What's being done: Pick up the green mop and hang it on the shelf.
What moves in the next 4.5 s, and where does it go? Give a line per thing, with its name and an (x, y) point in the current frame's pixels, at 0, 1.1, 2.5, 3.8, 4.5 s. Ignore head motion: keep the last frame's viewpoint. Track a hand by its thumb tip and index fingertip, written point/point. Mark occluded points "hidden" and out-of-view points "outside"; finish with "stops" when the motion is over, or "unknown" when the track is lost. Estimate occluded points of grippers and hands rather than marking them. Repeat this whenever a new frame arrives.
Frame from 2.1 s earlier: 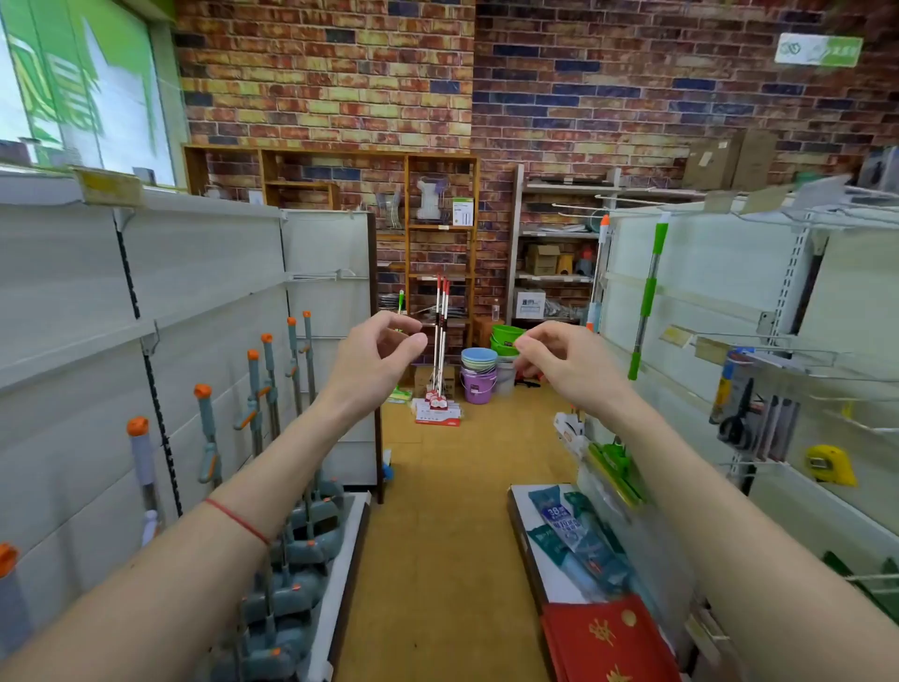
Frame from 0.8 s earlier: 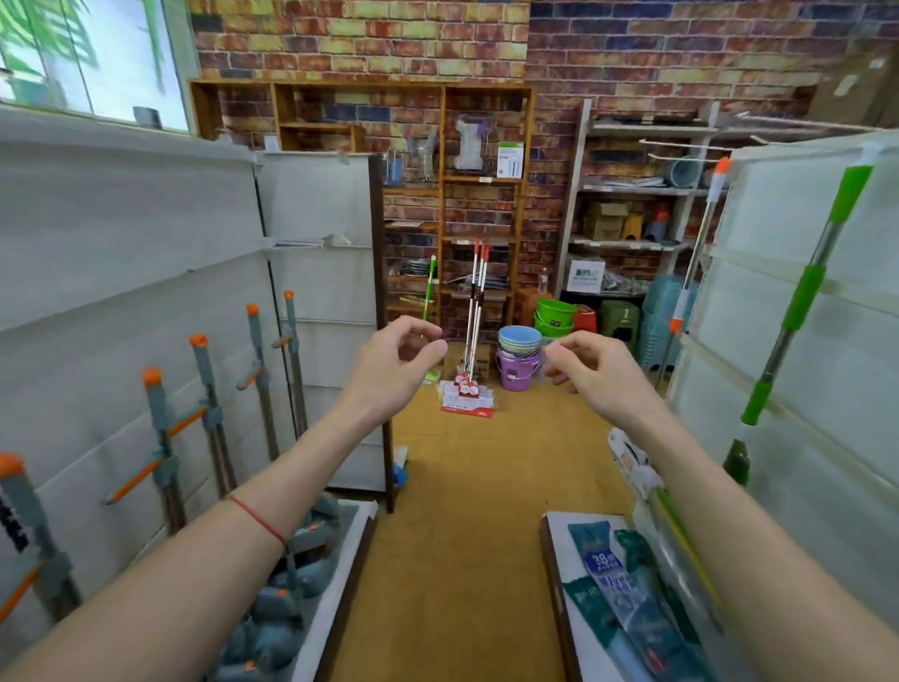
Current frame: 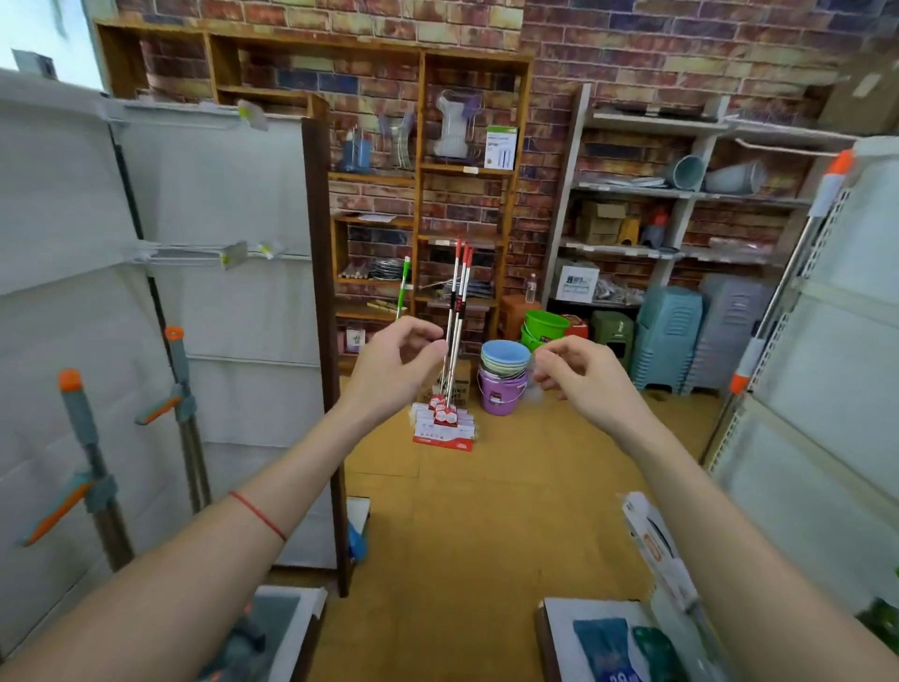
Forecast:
left hand: (442, 341)/(443, 332) (457, 276)/(457, 277) (418, 247)/(417, 248) (416, 241)/(418, 241) (457, 218)/(460, 216)
right hand: (541, 351)/(533, 359) (497, 281)/(495, 286) (447, 251)/(445, 254) (438, 249)/(436, 250) (466, 225)/(465, 226)

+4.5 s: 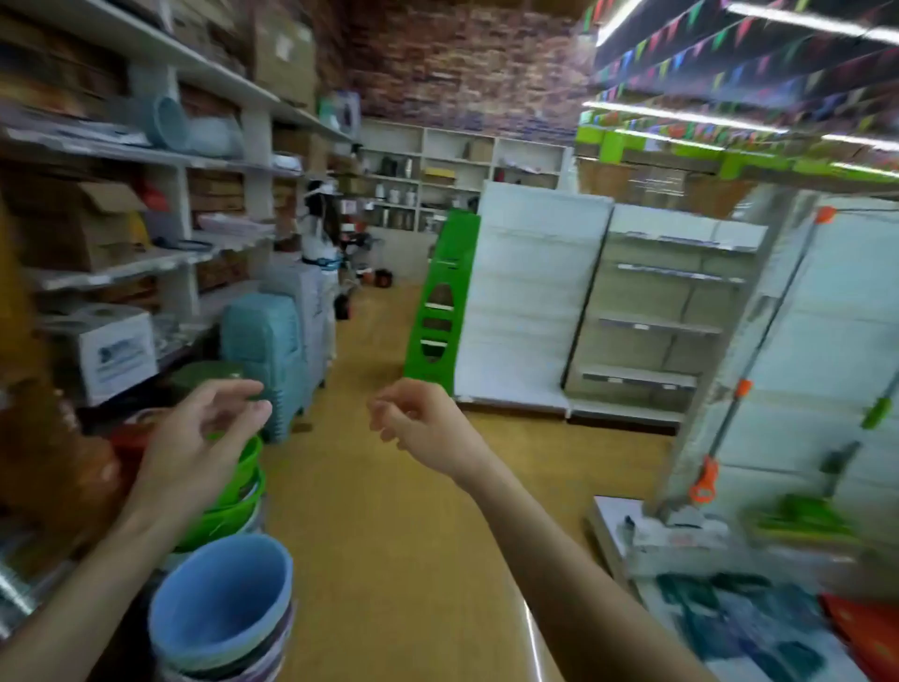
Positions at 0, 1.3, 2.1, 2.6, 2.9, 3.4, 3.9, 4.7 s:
left hand: (278, 406)/(275, 391) (827, 392)/(814, 377) (381, 333)/(378, 328) outside outside outside outside outside
right hand: (374, 409)/(368, 417) outside (475, 333)/(464, 343) (115, 450)/(109, 470) outside outside outside outside

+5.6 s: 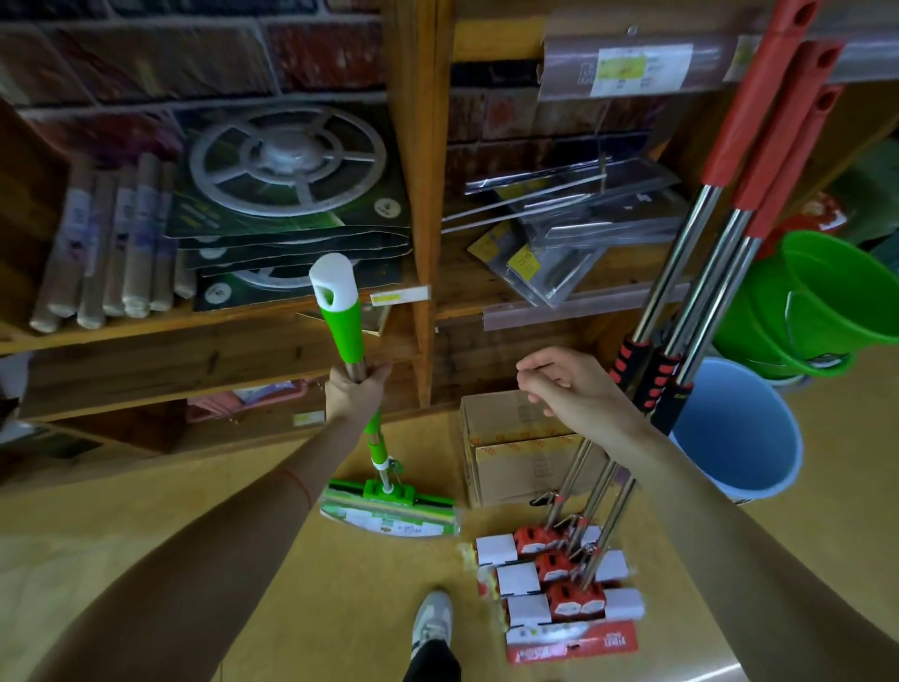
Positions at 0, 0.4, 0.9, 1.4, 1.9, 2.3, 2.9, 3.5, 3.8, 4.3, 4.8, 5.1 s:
green sponge mop: (372, 433) (399, 435) (523, 487) outside hidden hidden hidden hidden hidden hidden hidden hidden
left hand: (393, 363)/(370, 374) (438, 357)/(418, 371) outside unknown
right hand: (516, 372)/(513, 367) (498, 357)/(495, 352) outside unknown

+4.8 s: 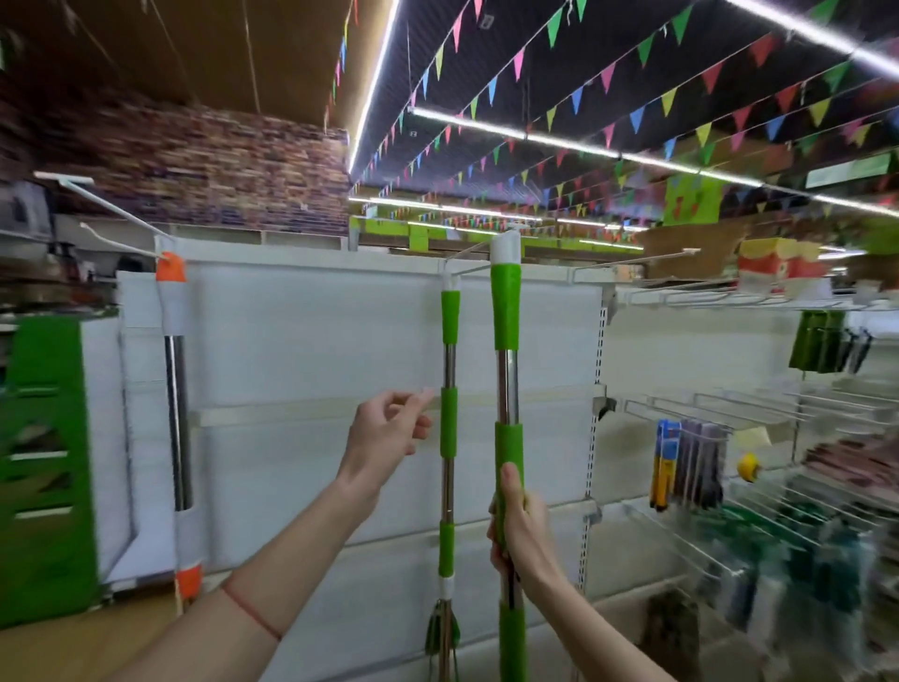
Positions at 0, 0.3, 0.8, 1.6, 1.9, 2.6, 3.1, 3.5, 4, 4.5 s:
green sponge mop: (511, 591) (508, 581) (502, 551) (506, 547) (506, 547) (501, 545) (480, 522) (458, 504) (450, 494) (449, 497)
left hand: (428, 386)/(427, 404) (409, 389)/(407, 407) (401, 389)/(401, 408) (405, 390)/(404, 408) (405, 390)/(406, 408) (399, 394)/(400, 412) (401, 394)/(402, 410) (385, 408)/(385, 423) (354, 419)/(355, 433) (316, 441)/(316, 456)
right hand: (502, 462)/(496, 513) (490, 463)/(491, 503) (485, 446)/(490, 477) (487, 444)/(492, 472) (489, 443)/(493, 472) (482, 440)/(488, 473) (463, 428)/(469, 460) (450, 424)/(451, 450) (447, 414)/(445, 446) (434, 447)/(448, 452)

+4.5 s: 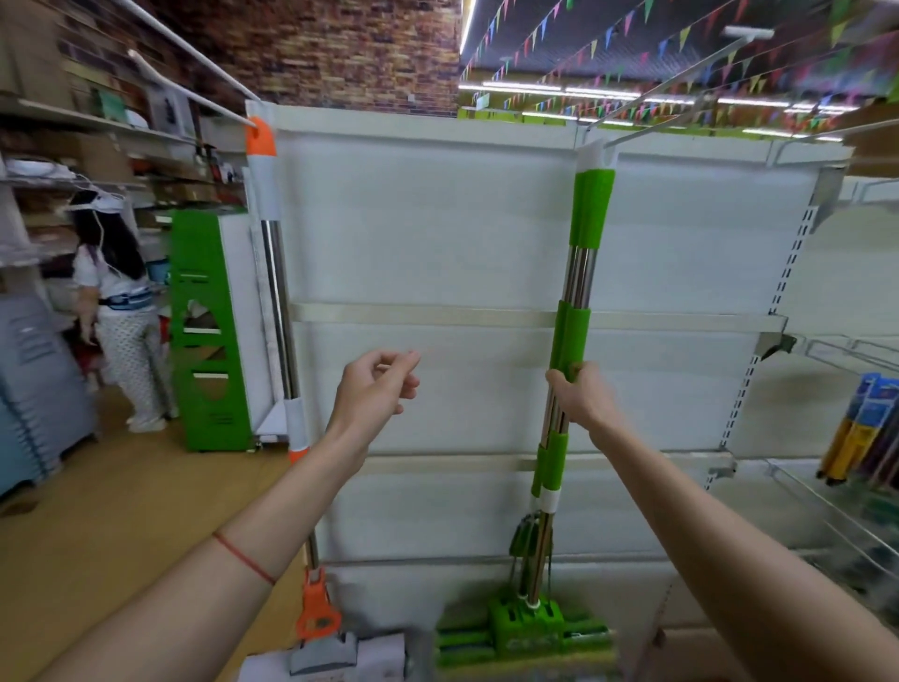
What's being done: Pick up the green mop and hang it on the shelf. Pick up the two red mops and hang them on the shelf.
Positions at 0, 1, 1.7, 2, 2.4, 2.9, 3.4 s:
left hand: (414, 350)/(413, 367) outside unknown
right hand: (547, 371)/(563, 378) outside unknown

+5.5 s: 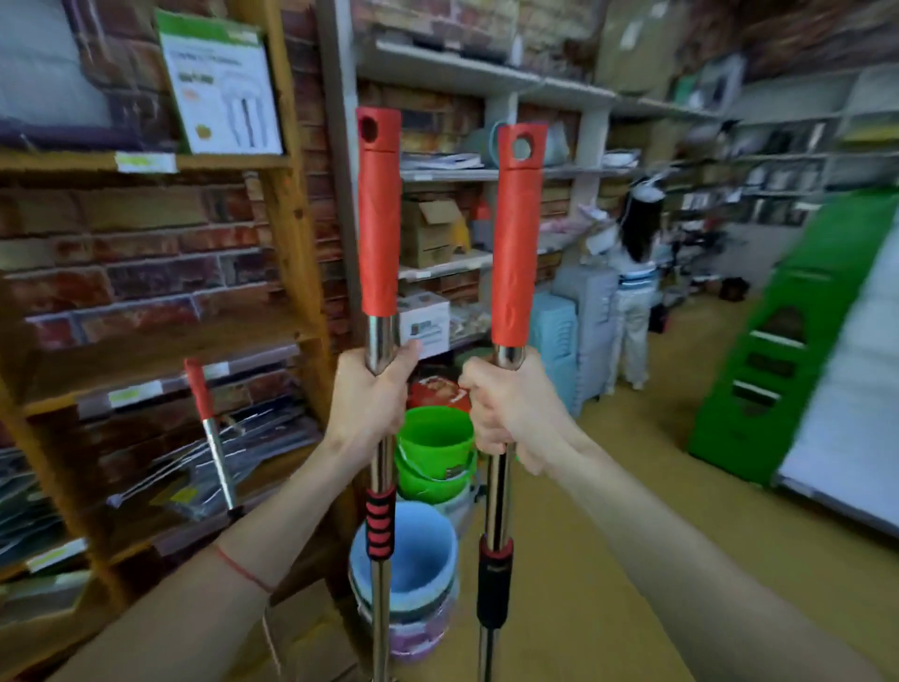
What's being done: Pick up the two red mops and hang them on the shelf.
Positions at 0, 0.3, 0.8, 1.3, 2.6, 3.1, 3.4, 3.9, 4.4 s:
red mop with striped grip: (379, 525) (491, 529) (859, 624) hidden hidden hidden hidden hidden hidden
red mop with black grip: (493, 582) (675, 636) outside hidden hidden hidden hidden hidden hidden
left hand: (410, 340)/(391, 376) (571, 322)/(537, 366) outside unknown
right hand: (460, 379)/(484, 396) (688, 371)/(752, 381) unknown

